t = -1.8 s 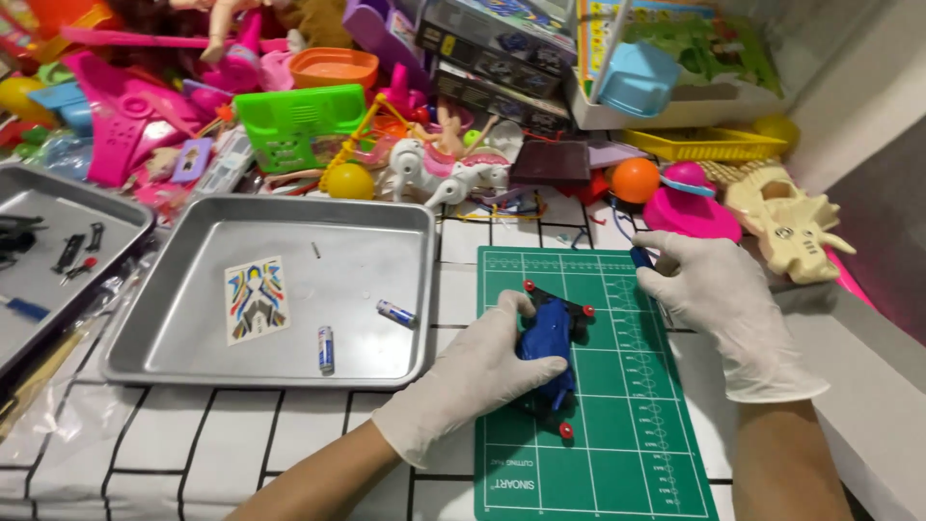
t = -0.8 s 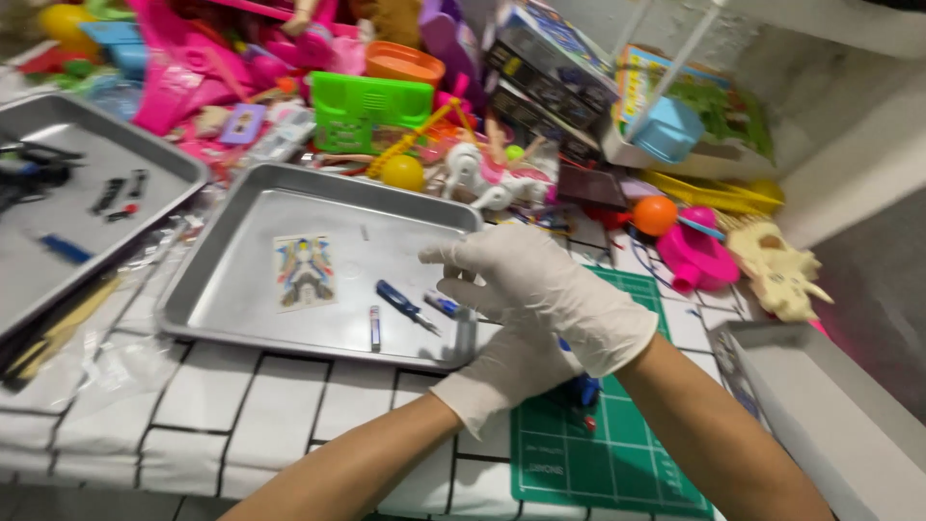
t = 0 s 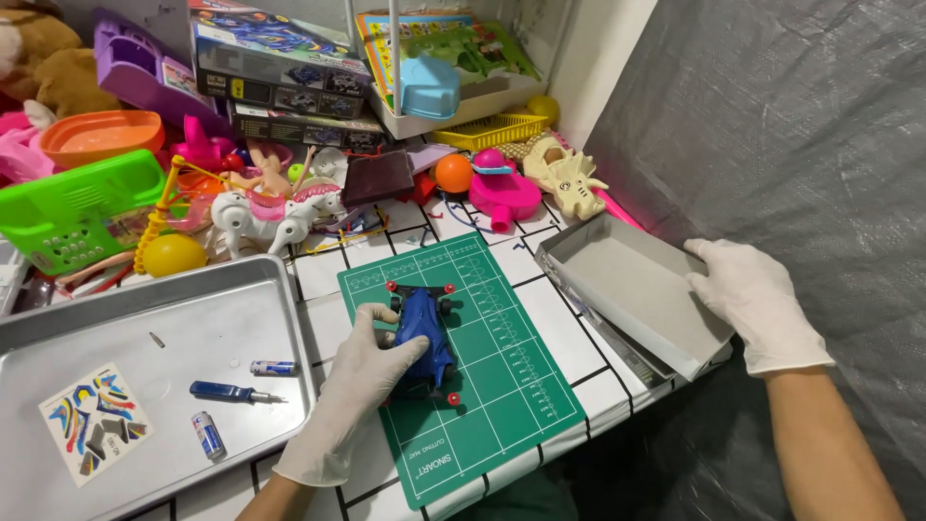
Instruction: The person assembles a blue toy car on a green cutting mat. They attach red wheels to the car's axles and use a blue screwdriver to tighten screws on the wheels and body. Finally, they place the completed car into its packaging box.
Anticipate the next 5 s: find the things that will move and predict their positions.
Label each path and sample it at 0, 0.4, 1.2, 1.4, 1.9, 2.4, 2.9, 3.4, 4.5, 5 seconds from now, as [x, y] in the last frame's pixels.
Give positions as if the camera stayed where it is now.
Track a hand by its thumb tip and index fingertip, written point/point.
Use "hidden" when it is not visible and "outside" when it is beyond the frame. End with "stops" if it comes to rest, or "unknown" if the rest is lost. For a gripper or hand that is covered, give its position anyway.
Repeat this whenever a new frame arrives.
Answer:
blue toy car: [422, 339] [415, 323] [396, 296] [422, 300] [432, 305] [429, 310] [418, 310] [423, 311] [415, 328] [413, 330]
gray cardboard box base: [637, 292] [657, 292] [468, 347] [463, 360] [455, 353] stops
left hand: [422, 338]/[397, 324] [414, 326]/[387, 314] [414, 295]/[368, 283] [436, 300]/[394, 287] [447, 308]/[416, 305] [420, 324]/[413, 301] [400, 326]/[395, 306] [412, 328]/[402, 307] [404, 373]/[396, 328] [397, 373]/[397, 335]
right hand: [697, 279]/[689, 244] [739, 269]/[714, 254] [528, 331]/[507, 315] [518, 335]/[499, 317] [448, 324]/[445, 287] [457, 308]/[440, 288] [493, 282]/[472, 263] [428, 334]/[425, 282] [426, 339]/[417, 302] [425, 337]/[412, 305]

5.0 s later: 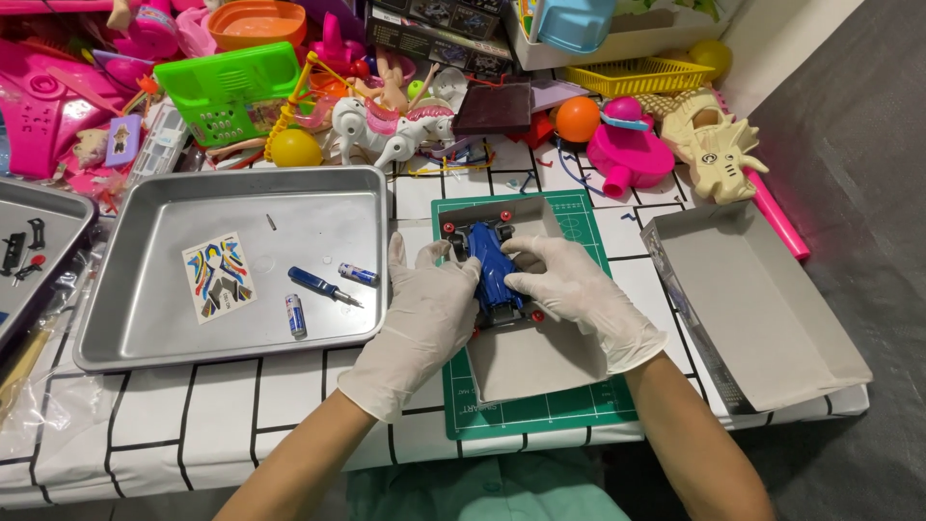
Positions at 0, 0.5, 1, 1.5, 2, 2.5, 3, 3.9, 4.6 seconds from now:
colorful sticker sheet: [218, 276] [218, 276] [218, 276] [217, 281] [438, 240] [535, 305] [528, 363] stops
printed toy car box lid: [752, 308] [752, 308] [752, 308] [752, 308] [752, 308] [752, 308] [752, 308] [752, 308] [829, 240]
left hand: [466, 309]/[475, 272] [448, 284]/[455, 247] [228, 271]/[203, 220] [220, 263]/[211, 237] [398, 213]/[411, 195] [499, 295]/[496, 286] [477, 352]/[476, 344] [441, 307]/[451, 300] [490, 299]/[482, 209]
right hand: [502, 282]/[497, 247] [500, 283]/[497, 250] [507, 265]/[505, 236] [537, 235]/[534, 212] [563, 254]/[543, 227] [569, 291]/[550, 270] [563, 328]/[538, 326] [680, 346]/[693, 296] outside

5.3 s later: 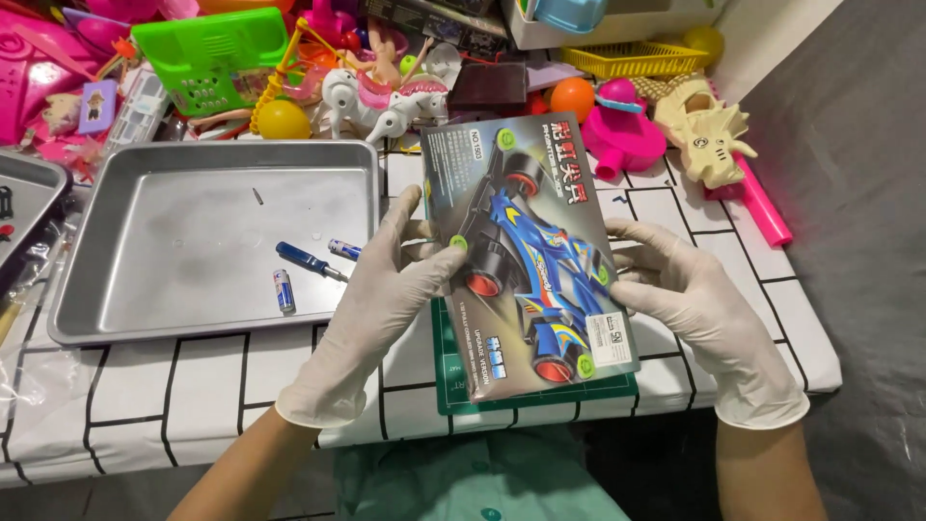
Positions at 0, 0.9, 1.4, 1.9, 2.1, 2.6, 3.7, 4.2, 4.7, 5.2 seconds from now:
printed toy car box lid: [527, 255] [520, 261] [518, 263] [518, 264] [516, 266] [518, 269] [518, 274] stops
left hand: [461, 244]/[424, 183] [479, 251]/[428, 195] [482, 234]/[435, 181] [483, 227]/[440, 181] [476, 201]/[426, 165] [482, 167]/[455, 185] [471, 175]/[444, 187] [462, 181]/[444, 188] [466, 170]/[449, 182] [468, 172]/[433, 187]
right hand: [611, 293]/[603, 224] [578, 282]/[576, 234] [573, 277]/[573, 236] [570, 276]/[569, 239] [567, 274]/[565, 236] [551, 190]/[556, 157] [533, 163]/[534, 178] [530, 167]/[531, 180] stops

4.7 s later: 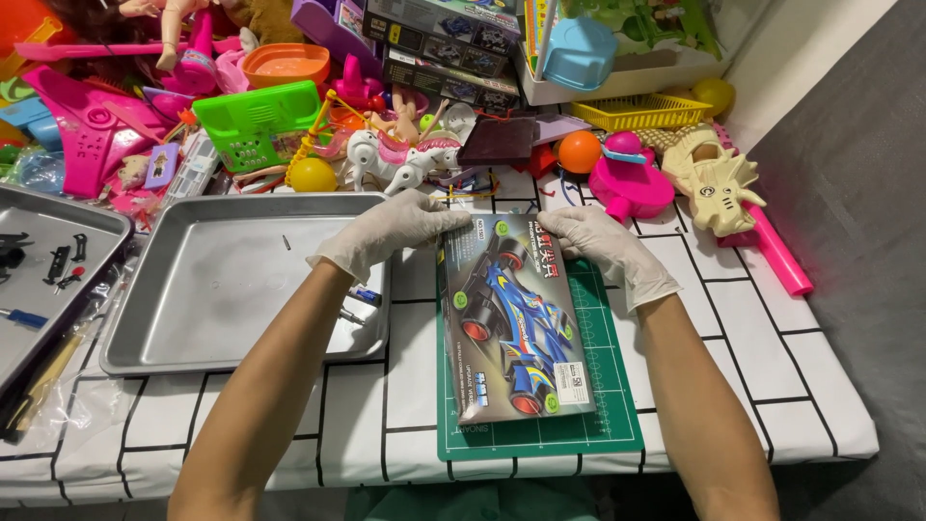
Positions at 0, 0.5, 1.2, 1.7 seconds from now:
left hand: [470, 219]/[456, 229] [470, 222]/[440, 235] [468, 227]/[441, 236] [475, 236]/[435, 254]

